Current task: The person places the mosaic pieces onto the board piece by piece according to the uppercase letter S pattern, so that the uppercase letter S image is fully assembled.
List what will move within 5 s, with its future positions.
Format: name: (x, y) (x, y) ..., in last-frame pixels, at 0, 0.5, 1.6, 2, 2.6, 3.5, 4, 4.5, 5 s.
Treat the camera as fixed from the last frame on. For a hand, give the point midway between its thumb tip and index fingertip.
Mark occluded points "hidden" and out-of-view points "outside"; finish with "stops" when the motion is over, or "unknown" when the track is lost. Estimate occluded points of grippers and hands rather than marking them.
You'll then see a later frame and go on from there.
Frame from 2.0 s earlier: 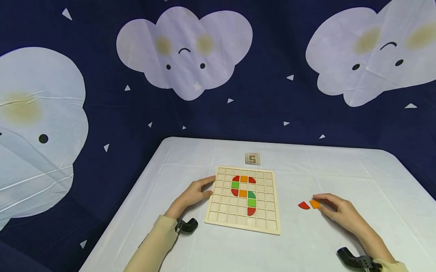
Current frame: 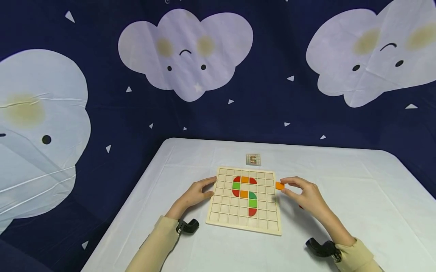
orange square mosaic piece: (280, 186) (260, 192) (243, 209) stops
red quarter-circle mosaic piece: (305, 206) (305, 206) (305, 206) (305, 206) (305, 206) (305, 206) (305, 206) (304, 205) (305, 191)
right hand: (283, 186) (262, 192) (244, 210) (244, 211) (244, 209) (302, 189) (304, 203) (305, 205) (306, 191)

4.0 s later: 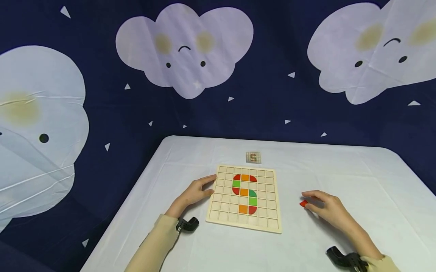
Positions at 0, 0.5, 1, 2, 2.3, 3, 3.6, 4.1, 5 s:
red quarter-circle mosaic piece: (304, 203) (304, 203) (306, 189) (251, 186) (240, 191) (232, 203) (234, 205) stops
right hand: (304, 201) (305, 203) (307, 190) (252, 187) (240, 191) (231, 204) (232, 207) (232, 207) (272, 170)

